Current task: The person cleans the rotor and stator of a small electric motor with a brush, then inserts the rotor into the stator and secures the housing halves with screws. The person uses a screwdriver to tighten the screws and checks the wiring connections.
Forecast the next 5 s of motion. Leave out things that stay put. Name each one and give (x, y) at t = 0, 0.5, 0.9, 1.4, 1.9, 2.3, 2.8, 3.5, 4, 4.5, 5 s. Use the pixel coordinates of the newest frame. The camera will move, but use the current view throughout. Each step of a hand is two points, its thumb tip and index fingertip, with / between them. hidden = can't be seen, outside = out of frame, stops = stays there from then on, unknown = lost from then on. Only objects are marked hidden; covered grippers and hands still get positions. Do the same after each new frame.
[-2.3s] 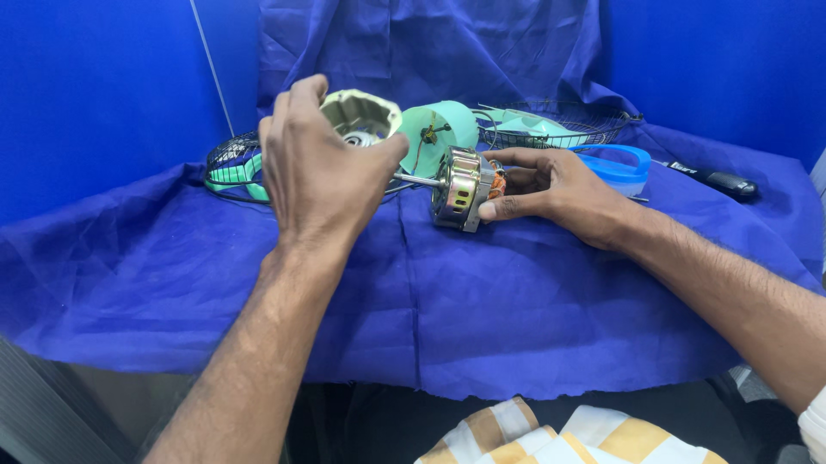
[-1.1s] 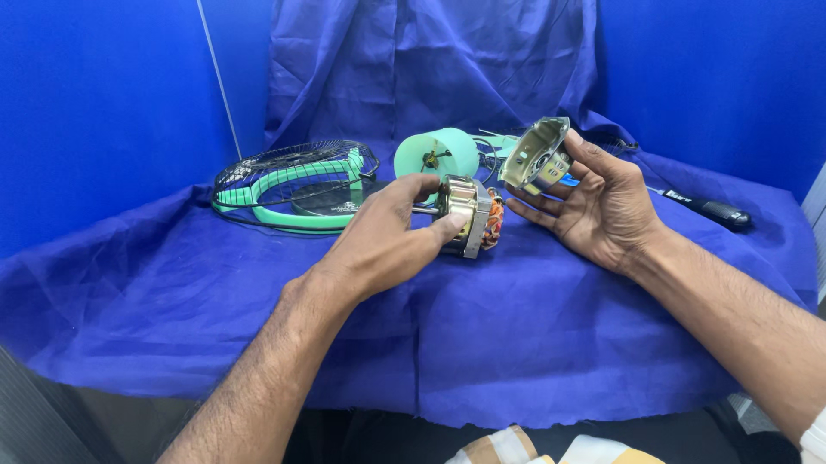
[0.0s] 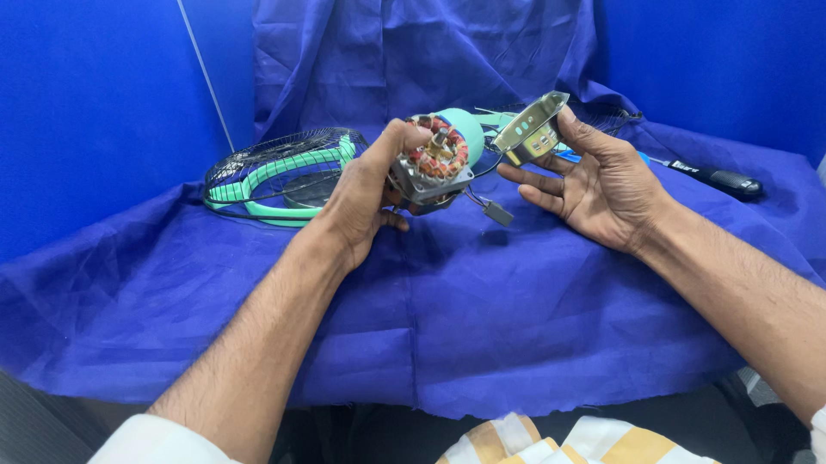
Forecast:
electric motor body with shaft and copper windings: (432, 168) (435, 153) (434, 149) (445, 160) (453, 165) (456, 167) (456, 171) (450, 176) (459, 174) (440, 147) (459, 170)
metal motor housing end cap: (532, 130) (534, 126) (524, 120) (456, 106) (460, 112) (465, 110) (476, 129) (471, 140) (480, 140) (476, 142) (493, 168)
left hand: (416, 137)/(439, 168) (420, 98)/(463, 162) (413, 89)/(465, 148) (406, 94)/(459, 152) (397, 97)/(464, 152) (403, 103)/(469, 152) (414, 109)/(463, 174) (438, 107)/(466, 168) (462, 106)/(473, 175) (503, 175)/(453, 143) (502, 223)/(424, 130)
right hand: (569, 111)/(531, 117) (573, 105)/(536, 114) (552, 102)/(517, 111) (470, 133)/(468, 84) (486, 137)/(467, 92) (495, 142)/(490, 69) (510, 162)/(487, 84) (483, 170)/(471, 92) (489, 167)/(487, 92) (509, 187)/(507, 120) (506, 185)/(496, 149)

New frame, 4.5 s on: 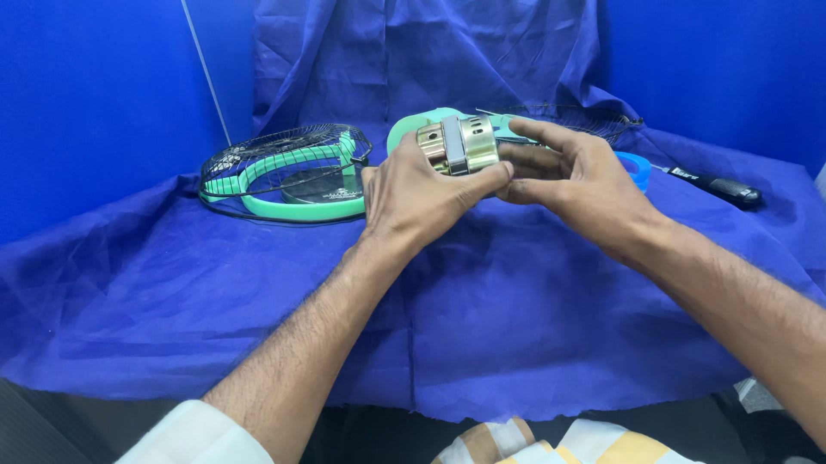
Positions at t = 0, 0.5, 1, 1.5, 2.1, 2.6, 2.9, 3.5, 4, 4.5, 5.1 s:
electric motor body with shaft and copper windings: (443, 147) (461, 171) (456, 191) (459, 191) (459, 182) stops
metal motor housing end cap: (479, 143) (495, 170) (489, 191) (495, 195) (486, 188) (487, 190) stops
blue cleaning brush: (631, 170) (631, 170) (631, 170) (631, 170) (631, 170) (608, 174) (611, 173) (639, 154) stops
left hand: (505, 176)/(455, 143) (502, 225)/(426, 130) (468, 200)/(455, 170) (465, 211)/(445, 155) (509, 189)/(445, 163) (491, 202)/(441, 156) (491, 206)/(441, 158) (498, 201)/(435, 156) (487, 199)/(447, 160) (490, 209)/(442, 156) (499, 209)/(448, 157)
right hand: (511, 189)/(510, 121) (507, 187)/(498, 151) (508, 194)/(502, 153) (509, 217)/(505, 164) (521, 222)/(508, 171) (630, 160)/(640, 138) (630, 172)/(647, 144) (618, 175)/(613, 164) (599, 200)/(606, 196) (596, 192)/(601, 189) (596, 198)/(606, 195)

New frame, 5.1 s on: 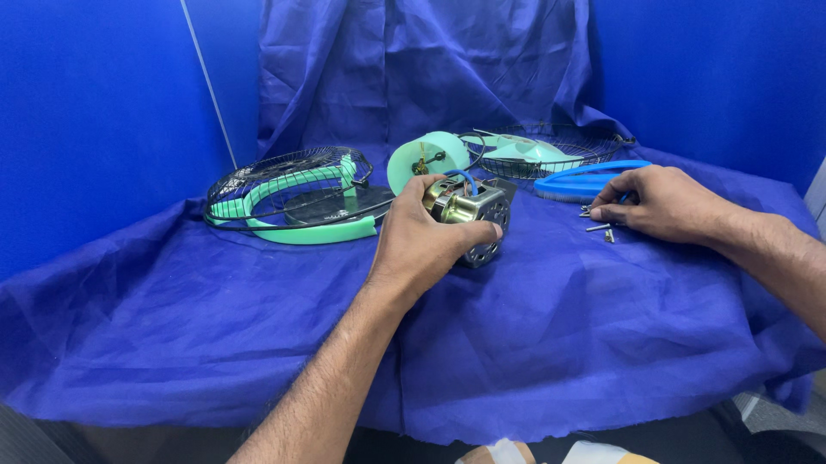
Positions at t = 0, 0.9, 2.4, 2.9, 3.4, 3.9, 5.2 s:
electric motor body with shaft and copper windings: (456, 206) (454, 206) (461, 181) (457, 198) (451, 203) (449, 208) (444, 202)
metal motor housing end cap: (485, 218) (484, 223) (486, 199) (478, 204) (471, 216) (472, 217) (481, 214)
small metal screw: (587, 210) (476, 136) (504, 172) (485, 184) (479, 187) (473, 186) (472, 177)
left hand: (496, 232)/(446, 181) (492, 231)/(432, 159) (492, 209)/(443, 142) (483, 217)/(453, 171) (479, 229)/(449, 176) (482, 230)/(453, 173) (471, 190)/(447, 169)
right hand: (594, 216)/(603, 212) (483, 137)/(461, 148) (522, 171)/(518, 162) (499, 190)/(497, 172) (490, 193)/(491, 169) (485, 192)/(487, 175) (484, 179)/(486, 179)

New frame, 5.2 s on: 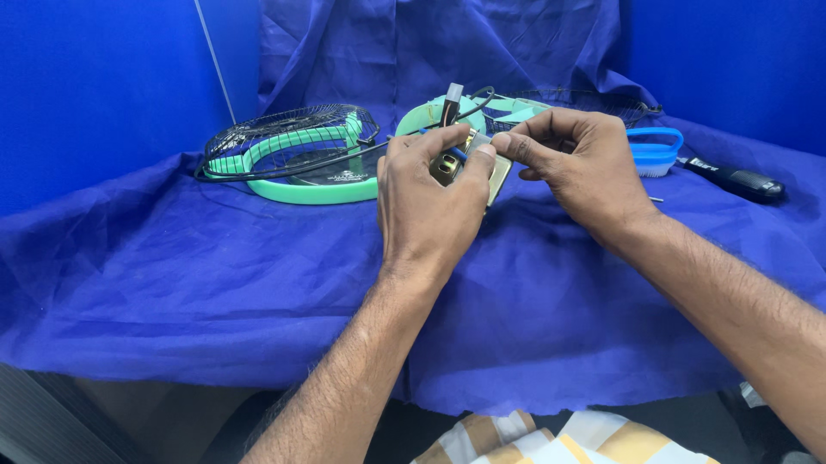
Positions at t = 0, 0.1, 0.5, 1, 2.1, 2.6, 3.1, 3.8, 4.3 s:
electric motor body with shaft and copper windings: (458, 161) (458, 159) (466, 152) (486, 179) (468, 170) (472, 171) (474, 179) stops
metal motor housing end cap: (497, 177) (498, 174) (504, 178) (523, 171) (506, 160) (508, 152) (509, 159) stops
tiny metal nut: hidden hidden hidden hidden hidden hidden (620, 176) (557, 93) (460, 108)
left hand: (488, 150)/(463, 127) (479, 146)/(458, 128) (480, 152)/(446, 110) (451, 149)/(418, 122) (448, 188)/(429, 192) (455, 169)/(419, 149) (448, 134)/(437, 130) (436, 106)/(429, 101) (457, 109)/(460, 102)
right hand: (502, 140)/(503, 140) (505, 138)/(503, 141) (512, 156)/(491, 140) (511, 158)/(490, 129) (467, 192)/(473, 123) (477, 184)/(490, 106) (625, 167)/(624, 153) (568, 100)/(566, 95) (469, 113)/(466, 103)

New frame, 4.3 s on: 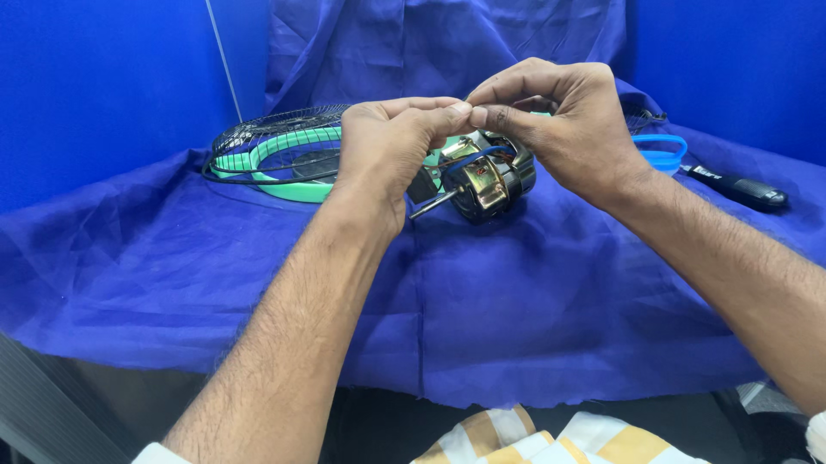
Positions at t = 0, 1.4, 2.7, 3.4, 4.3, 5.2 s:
black-handled screwdriver: (740, 188) (731, 104) (563, 133) (629, 117) (642, 117) (627, 125)
tiny metal nut: (469, 111) hidden hidden hidden (478, 141) (480, 141)
left hand: (466, 112)/(468, 105) (436, 140)/(435, 133) (459, 121)/(457, 115) (458, 136)/(459, 121) (475, 140)/(469, 121) (476, 143)/(470, 124)
right hand: (477, 116)/(475, 106) (735, 119)/(740, 94) (593, 122)/(571, 117) (654, 122)/(657, 110) (670, 100)/(667, 111) (646, 114)/(654, 116)

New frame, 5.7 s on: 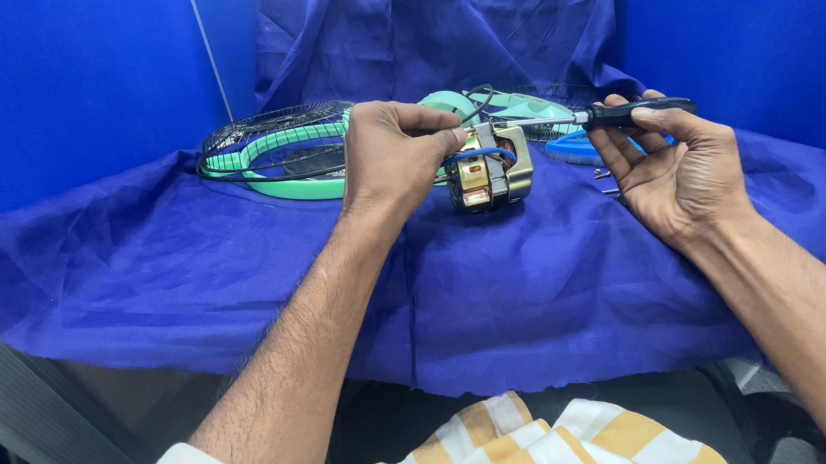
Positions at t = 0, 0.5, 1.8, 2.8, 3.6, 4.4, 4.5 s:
right hand: (640, 115)/(651, 95) (643, 113)/(652, 103) (642, 112)/(641, 109) (664, 93)/(661, 75) (685, 81)/(704, 60) (678, 85)/(682, 71) (682, 82)/(681, 78)

